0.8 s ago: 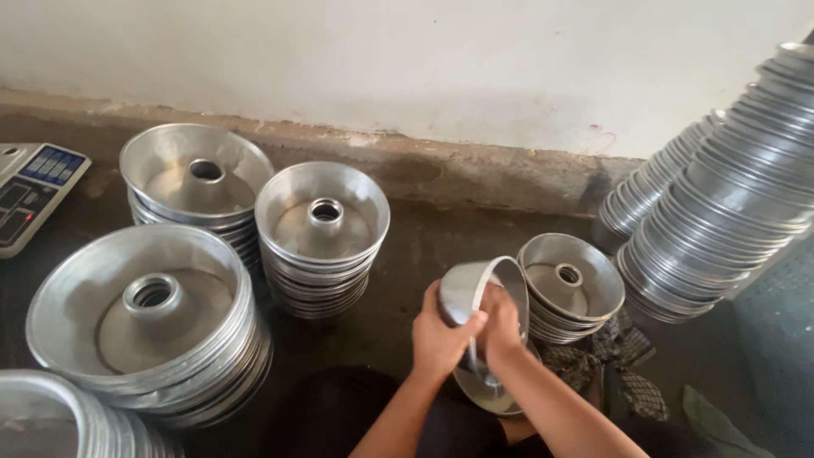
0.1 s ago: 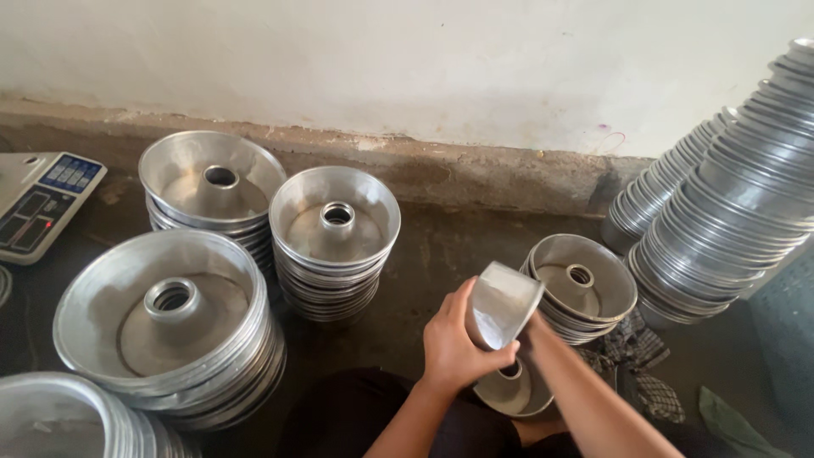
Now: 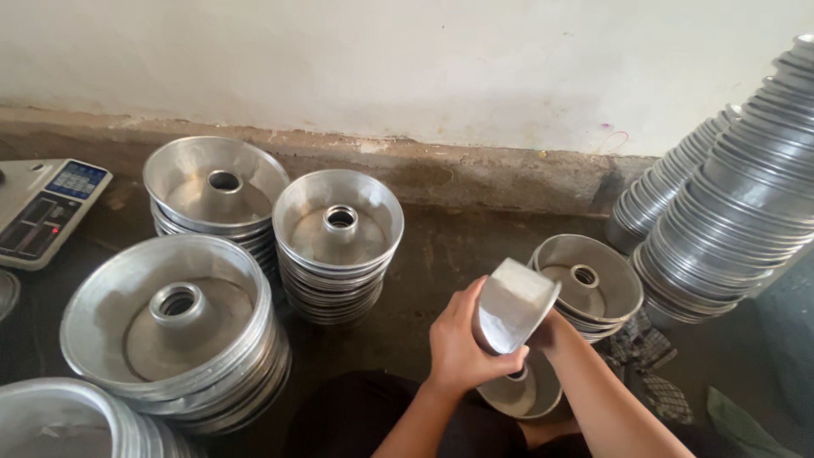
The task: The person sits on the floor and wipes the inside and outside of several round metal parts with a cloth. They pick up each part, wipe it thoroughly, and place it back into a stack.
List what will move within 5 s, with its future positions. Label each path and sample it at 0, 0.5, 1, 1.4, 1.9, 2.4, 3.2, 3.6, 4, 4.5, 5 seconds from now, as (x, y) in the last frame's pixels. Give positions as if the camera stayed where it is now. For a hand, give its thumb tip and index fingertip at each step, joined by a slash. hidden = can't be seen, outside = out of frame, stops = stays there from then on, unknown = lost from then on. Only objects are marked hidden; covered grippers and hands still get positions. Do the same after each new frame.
small round aluminum tube pan: (515, 307) (485, 288) (488, 296) (511, 320) (483, 304) (481, 302) (458, 299) (460, 303) (484, 310) (448, 284) (488, 311)
black-and-white checkered cloth: hidden (480, 344) (464, 336) (502, 272) (457, 344) (459, 361) (486, 276) (495, 266) (532, 271) (488, 306) (523, 339)
left hand: (519, 350)/(483, 278) (475, 297)/(440, 268) (447, 298)/(432, 280) (468, 300)/(463, 279) (455, 312)/(433, 276) (421, 293)/(424, 276) (463, 306)/(469, 312) (486, 313)/(481, 315) (431, 288)/(448, 290) (415, 292)/(432, 287) (453, 292)/(465, 307)
right hand: (498, 284)/(485, 288) (473, 323)/(468, 335) (466, 323)/(451, 313) (537, 308)/(512, 285) (458, 349)/(465, 348) (473, 385)/(456, 347) (484, 298)/(485, 294) (495, 297)/(502, 282) (547, 256)/(530, 265) (463, 354)/(470, 320) (523, 330)/(518, 327)

